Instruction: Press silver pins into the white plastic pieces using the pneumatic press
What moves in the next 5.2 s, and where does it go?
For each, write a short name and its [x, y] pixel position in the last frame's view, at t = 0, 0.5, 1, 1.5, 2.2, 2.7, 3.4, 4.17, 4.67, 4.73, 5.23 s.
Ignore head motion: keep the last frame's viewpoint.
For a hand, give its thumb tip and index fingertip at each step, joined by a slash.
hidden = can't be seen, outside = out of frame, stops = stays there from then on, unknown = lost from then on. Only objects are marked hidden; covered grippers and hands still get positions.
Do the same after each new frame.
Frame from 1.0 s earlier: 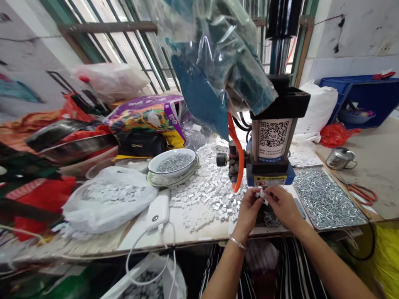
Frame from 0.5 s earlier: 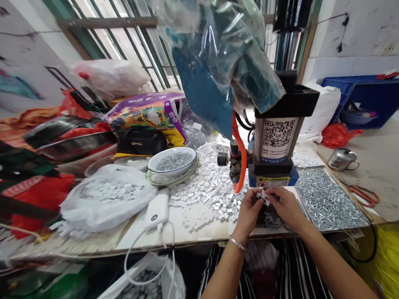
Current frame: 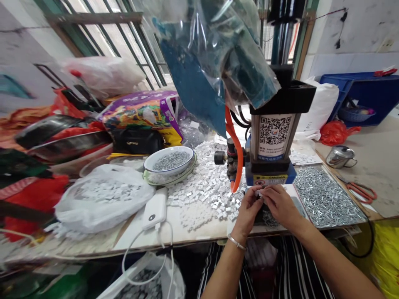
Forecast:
white plastic cross assembly with square caps: [260, 194] [264, 195] [264, 195] [264, 195] [264, 204] [264, 193] [262, 197] stops
left hand: [264, 198]/[262, 189] [265, 196]/[263, 194] [265, 195]/[264, 196] [265, 196]/[264, 195] [259, 208]/[259, 204] [256, 194]/[262, 192] [252, 204]/[258, 197] [266, 221]/[271, 221] [265, 222]/[269, 219] [266, 223]/[269, 218] [263, 219]/[264, 220]
right hand: [265, 196]/[258, 196] [282, 202]/[274, 196] [296, 218]/[290, 212] [294, 219]/[289, 214] [312, 210]/[307, 206] [311, 206]/[307, 203] [311, 203]/[310, 204] [307, 201]/[306, 202] [305, 200]/[302, 201] stops

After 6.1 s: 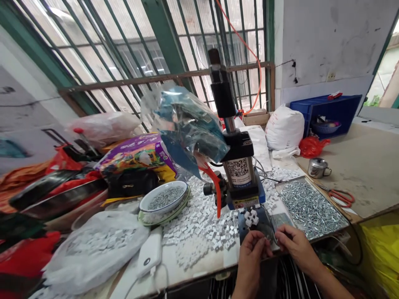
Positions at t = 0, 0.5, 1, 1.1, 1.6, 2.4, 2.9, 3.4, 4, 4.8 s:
silver pin: [275, 236] [262, 238] [257, 240] [258, 241] [261, 248] hidden hidden hidden hidden hidden
left hand: [266, 238]/[263, 239] [261, 240]/[259, 240] [258, 243]/[256, 243] [259, 245]/[257, 245] [237, 230]/[242, 224] [261, 247]/[259, 242] [261, 240]/[259, 238] [254, 222]/[251, 213] [255, 219]/[253, 212] [256, 218]/[255, 216]
right hand: [275, 232]/[277, 240] [262, 232]/[265, 241] [257, 238]/[262, 248] [258, 241]/[261, 252] [263, 250]/[263, 257] [262, 239]/[260, 245] [265, 245]/[258, 242] [258, 217]/[254, 216] [256, 218]/[248, 218] [287, 240]/[282, 234]

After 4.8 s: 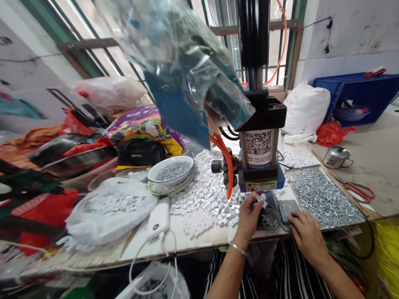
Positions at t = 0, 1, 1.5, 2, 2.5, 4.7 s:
left hand: [263, 200]/[262, 198] [221, 256]/[218, 259] [188, 278]/[188, 275] [230, 234]/[229, 227] [225, 233]/[228, 228] [237, 217]/[238, 215]
right hand: [291, 224]/[286, 218] [310, 210]/[307, 205] [311, 211]/[310, 205] unknown

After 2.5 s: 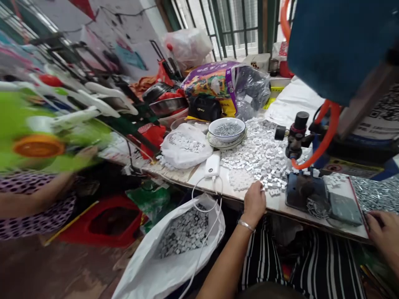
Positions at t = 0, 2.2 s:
left hand: [260, 192]/[264, 190] [279, 184]/[279, 183]
right hand: [367, 216]/[367, 218] [362, 226]/[357, 225]

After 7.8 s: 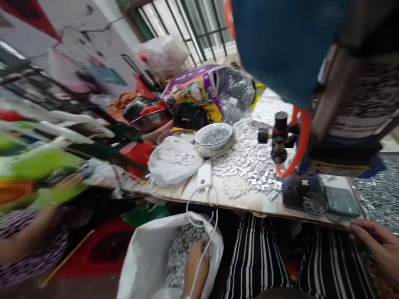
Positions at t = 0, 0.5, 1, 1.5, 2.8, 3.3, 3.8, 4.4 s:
left hand: [210, 240]/[211, 246] [280, 193]/[284, 192] [300, 199]/[307, 197] [305, 199]/[311, 203] [307, 194]/[309, 198] [306, 197]/[308, 200] [311, 200]/[314, 205] [311, 203]/[316, 209]
right hand: [353, 228]/[352, 225] [345, 210]/[339, 210] [336, 207]/[331, 209] [331, 206]/[327, 209] unknown

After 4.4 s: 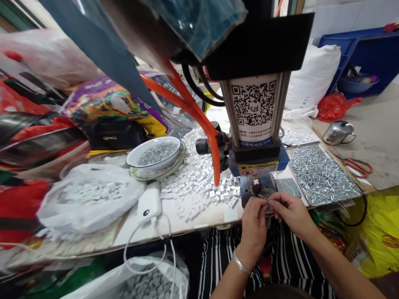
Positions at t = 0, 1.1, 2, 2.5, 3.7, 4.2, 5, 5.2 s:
small white square plastic cap: hidden hidden hidden hidden [257, 205] [265, 189] [253, 180] [254, 179]
silver pin: [267, 202] [266, 207] [262, 209] [267, 216] hidden hidden hidden hidden
left hand: [264, 205]/[269, 209] [262, 203]/[264, 209] [267, 211]/[268, 215] [234, 205]/[235, 201] [259, 206]/[258, 206] [255, 188]/[254, 185] [258, 183]/[256, 181] [258, 184]/[255, 177]
right hand: [269, 201]/[269, 204] [270, 207]/[268, 210] [267, 210]/[263, 212] [270, 215]/[269, 218] [266, 211]/[255, 206] [267, 193]/[266, 190] [257, 183]/[249, 185] [258, 183]/[251, 183]

